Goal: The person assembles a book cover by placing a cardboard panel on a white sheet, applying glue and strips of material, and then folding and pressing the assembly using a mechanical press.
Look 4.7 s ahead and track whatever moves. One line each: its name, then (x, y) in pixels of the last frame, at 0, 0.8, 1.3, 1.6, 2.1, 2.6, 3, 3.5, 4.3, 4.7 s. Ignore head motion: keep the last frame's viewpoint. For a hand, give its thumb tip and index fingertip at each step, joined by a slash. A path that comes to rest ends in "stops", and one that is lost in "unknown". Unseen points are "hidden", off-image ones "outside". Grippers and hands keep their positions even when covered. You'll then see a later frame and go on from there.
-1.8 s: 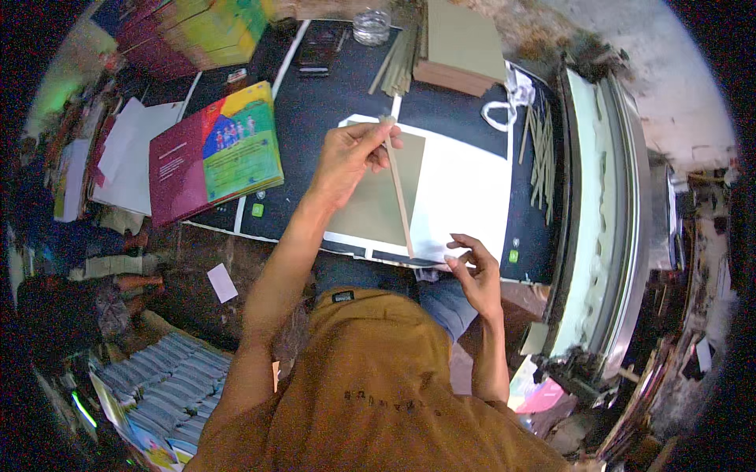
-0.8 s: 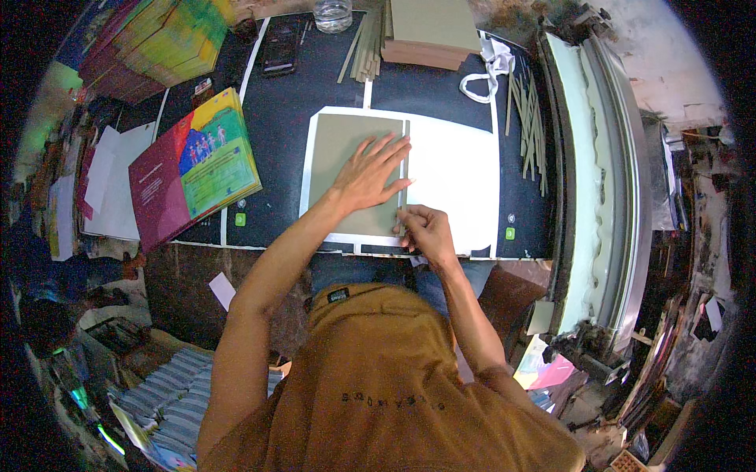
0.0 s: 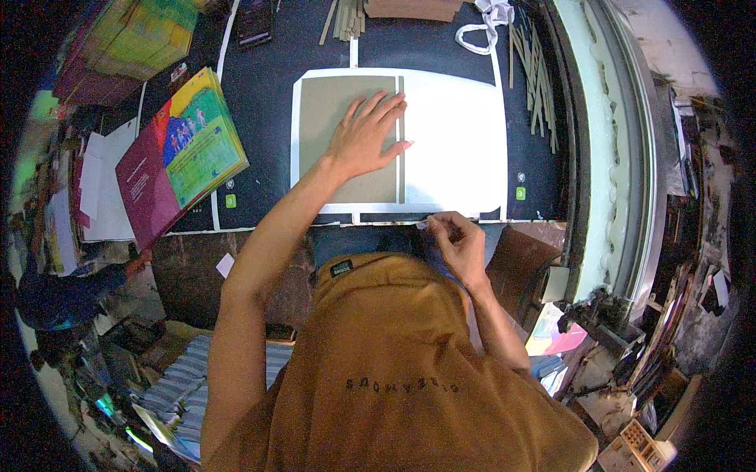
thin grey cardboard strip: hidden hidden hidden hidden hidden (321, 23) (365, 159) (404, 140) stops
left hand: (406, 144)/(402, 105) (406, 144)/(403, 105) (403, 144)/(400, 104) (385, 122)/(380, 84) (367, 90)/(362, 78) (291, 49)/(291, 45) (318, 118)/(319, 85) (405, 130)/(401, 97) stops
right hand: (430, 224)/(432, 220) (423, 223)/(410, 203) (413, 222)/(413, 203) (399, 178)/(411, 171) (463, 170)/(469, 161) (515, 97)/(541, 77) (410, 199)/(404, 186) (406, 164)/(401, 175) (404, 163)/(398, 170) (404, 177)/(399, 184)

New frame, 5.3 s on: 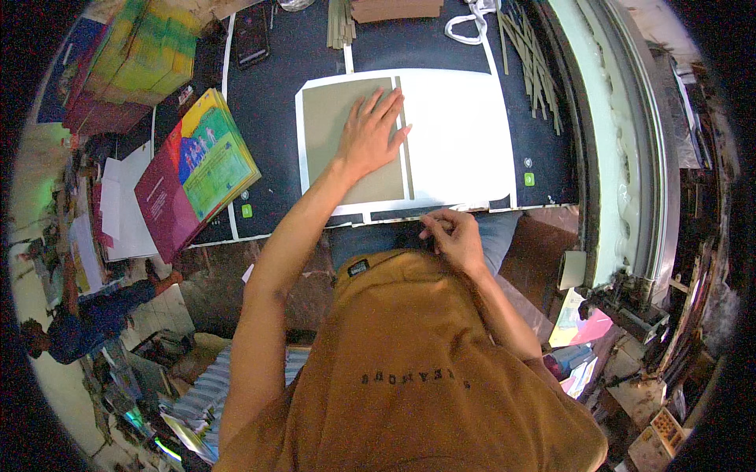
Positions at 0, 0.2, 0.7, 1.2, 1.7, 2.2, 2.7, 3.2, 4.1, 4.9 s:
thin grey cardboard strip: hidden hidden hidden hidden hidden hidden (291, 6) (402, 135) stops
left hand: (407, 129)/(401, 97) (408, 130)/(401, 96) (405, 129)/(400, 96) (393, 114)/(387, 92) (346, 37)/(335, 40) (303, 45)/(301, 48) (235, 16)/(222, 3) (373, 47)/(364, 30) (407, 135)/(404, 100) (407, 133)/(401, 99)
right hand: (426, 218)/(425, 221) (438, 215)/(438, 216) (418, 206)/(423, 194) (431, 192)/(434, 164) (546, 91)/(563, 73) (424, 145)/(436, 119) (439, 111)/(451, 81) (412, 173)/(408, 186) (406, 179)/(401, 189) (411, 193)/(402, 202)

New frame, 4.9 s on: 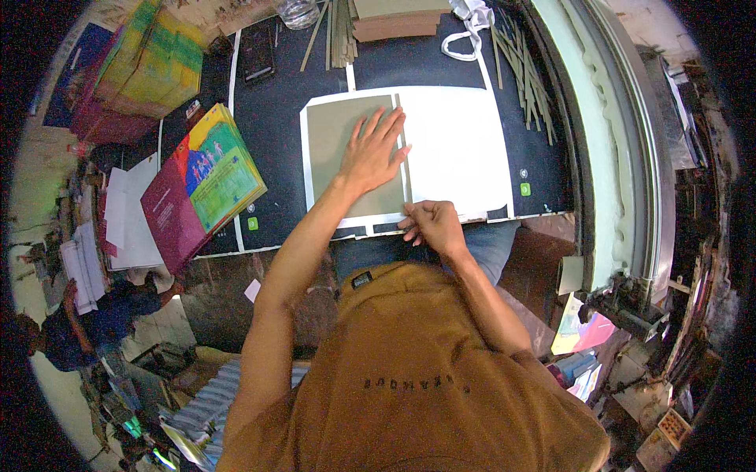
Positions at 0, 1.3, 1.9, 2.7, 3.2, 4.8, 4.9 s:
grey cardboard panel: (399, 6) hidden hidden hidden hidden (461, 141) (452, 145)
left hand: (407, 149)/(401, 116) (407, 152)/(402, 115) (410, 157)/(399, 103) (416, 172)/(408, 120) (415, 171)/(406, 121) (413, 137)/(391, 100) (419, 166)/(405, 123)
right hand: (411, 207)/(403, 215) (421, 217)/(416, 201) (431, 220)/(426, 202) (423, 223)/(419, 209) (424, 225)/(420, 209) (501, 138)/(509, 129) (491, 140)/(500, 133)

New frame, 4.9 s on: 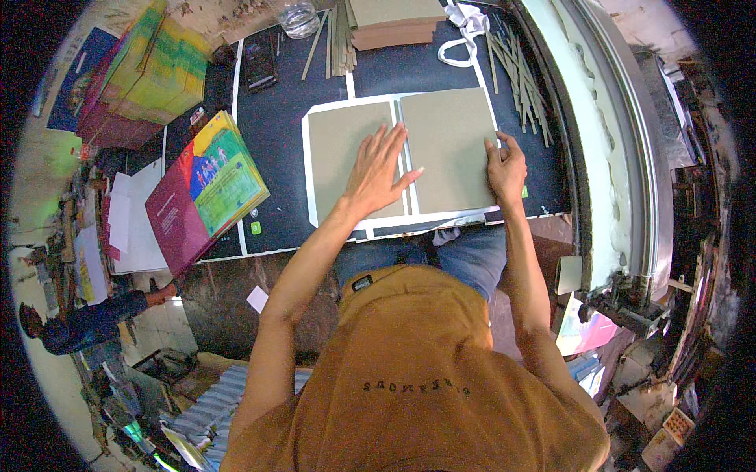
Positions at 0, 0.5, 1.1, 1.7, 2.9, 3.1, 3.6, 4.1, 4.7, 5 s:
left hand: (418, 171)/(403, 129) (418, 176)/(411, 137) (416, 176)/(410, 137) (416, 176)/(409, 136) (413, 200)/(402, 140) (413, 200)/(401, 142) (410, 181)/(398, 127) (407, 174)/(397, 122) (405, 143)/(397, 117) (382, 112)/(377, 88)
right hand: (488, 144)/(497, 137) (485, 146)/(495, 144) (483, 148)/(493, 146) (424, 146)/(444, 114) (415, 153)/(442, 115) (415, 154)/(440, 115) (415, 154)/(439, 115) (411, 139)/(412, 110) (418, 127)/(414, 105) (421, 108)/(418, 88)

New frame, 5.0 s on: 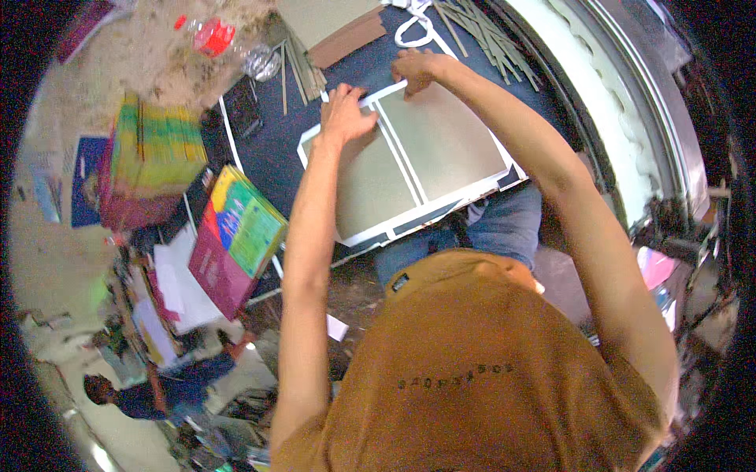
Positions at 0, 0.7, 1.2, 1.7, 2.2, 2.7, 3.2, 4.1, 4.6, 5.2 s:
left hand: (374, 113)/(361, 92) (363, 141)/(348, 118) (362, 132)/(339, 122) (368, 144)/(345, 122) (396, 123)/(370, 92) (342, 152)/(318, 135) (397, 124)/(379, 95) (367, 126)/(339, 105) (351, 153)/(320, 136) (344, 153)/(320, 138)
right hand: (409, 96)/(399, 78) (419, 104)/(428, 70) (425, 101)/(434, 72) (395, 113)/(416, 74) (413, 111)/(423, 78) (363, 137)/(374, 99) (401, 122)/(410, 85) (429, 101)/(441, 76) (429, 103)/(442, 77) (381, 139)/(386, 108)

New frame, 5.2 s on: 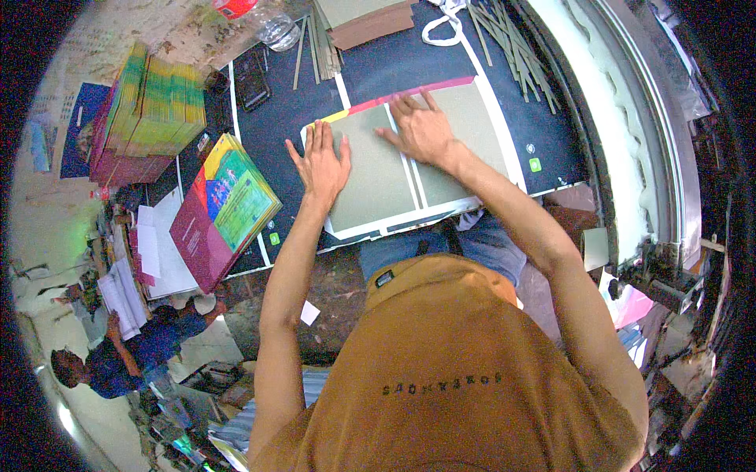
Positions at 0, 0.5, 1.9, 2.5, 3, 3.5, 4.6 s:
thin grey cardboard strip: (406, 156) (412, 173) (405, 141) stops
grey cardboard panel: (455, 143) (461, 165) (453, 129) stops
grey cardboard panel: (361, 168) (365, 183) (358, 155) stops
white cover sheet with colourful printed back: (409, 156) (413, 174) (420, 140) (416, 146) (398, 142) (404, 136) (409, 145)
left hand: (345, 141)/(323, 122) (404, 239)/(401, 210) (428, 180)/(415, 159) (389, 187)/(381, 171) (431, 172)/(421, 145) (436, 169)/(419, 135) (458, 155)/(451, 127)
right hand: (386, 133)/(396, 103) (452, 235)/(443, 202) (428, 160)/(430, 122) (453, 158)/(454, 123) (442, 159)/(445, 131) (441, 153)/(441, 124) (466, 91)/(469, 84)

